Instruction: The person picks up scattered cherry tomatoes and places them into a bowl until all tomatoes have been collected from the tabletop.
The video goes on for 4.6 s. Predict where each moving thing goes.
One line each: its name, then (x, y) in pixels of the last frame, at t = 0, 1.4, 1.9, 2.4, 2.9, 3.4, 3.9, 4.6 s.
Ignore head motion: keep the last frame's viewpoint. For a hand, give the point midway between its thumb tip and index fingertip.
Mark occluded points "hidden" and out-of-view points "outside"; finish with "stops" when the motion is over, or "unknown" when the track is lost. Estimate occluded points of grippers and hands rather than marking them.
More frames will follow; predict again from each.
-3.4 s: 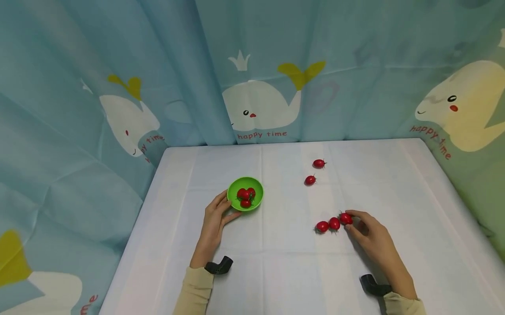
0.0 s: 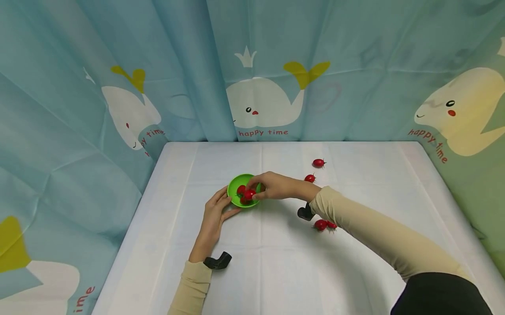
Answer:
right hand: (249, 196) (254, 205) (268, 219) (283, 230) (302, 219) (331, 209) (342, 211) (331, 221)

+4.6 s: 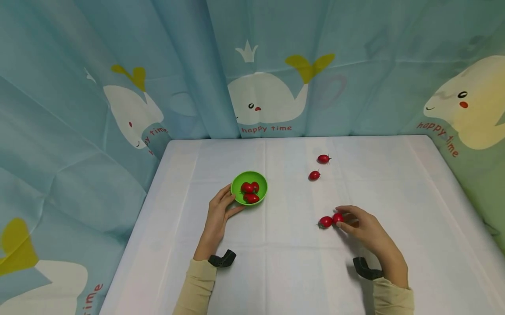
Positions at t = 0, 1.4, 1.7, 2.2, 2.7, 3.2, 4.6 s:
red cherry tomato: (338, 219) (336, 222) (335, 224) hidden hidden hidden (240, 191)
right hand: (337, 218) (334, 225) (335, 226) (334, 220) (309, 204) (271, 195) (236, 193)

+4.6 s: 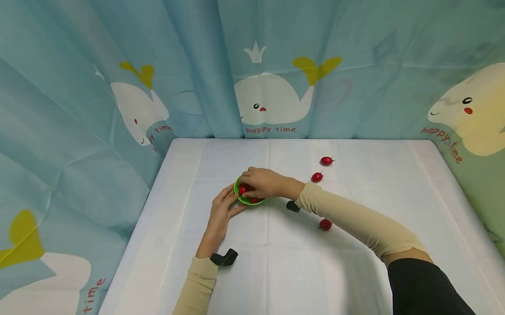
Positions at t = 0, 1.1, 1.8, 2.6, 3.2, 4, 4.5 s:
red cherry tomato: (325, 225) (325, 225) (325, 225) (325, 225) (325, 225) (322, 221) (308, 209)
right hand: (240, 193) (245, 194) (263, 198) (310, 212) (324, 222) (324, 224) (308, 214)

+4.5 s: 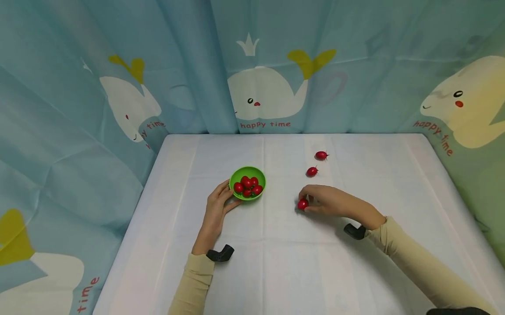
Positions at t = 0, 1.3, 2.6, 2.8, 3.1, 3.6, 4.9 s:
red cherry tomato: (303, 204) (261, 179) stops
red cherry tomato: (312, 171) (312, 171) (312, 171) (312, 171) (312, 171) (312, 172) (295, 174)
right hand: (303, 208) (260, 183) (296, 176) (303, 171) (309, 168) (312, 169) (299, 173)

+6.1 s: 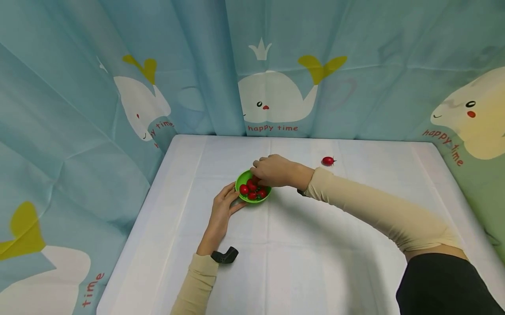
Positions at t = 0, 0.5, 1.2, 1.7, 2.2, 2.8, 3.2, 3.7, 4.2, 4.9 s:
red cherry tomato: (328, 161) (328, 161) (328, 161) (328, 161) (328, 161) (327, 161) (325, 164) (326, 167) (326, 169) (306, 168)
right hand: (257, 180) (256, 180) (259, 176) (283, 165) (318, 155) (324, 160) (323, 164) (325, 168) (326, 171) (306, 173)

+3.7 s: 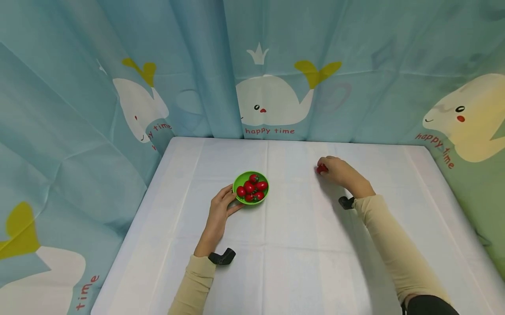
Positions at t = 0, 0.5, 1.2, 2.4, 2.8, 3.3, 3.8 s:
red cherry tomato: (322, 169) (322, 171) (302, 170) (264, 176) (256, 178) stops
right hand: (321, 170) (322, 173) (302, 174) (262, 177) (254, 178) (251, 181) (255, 181)

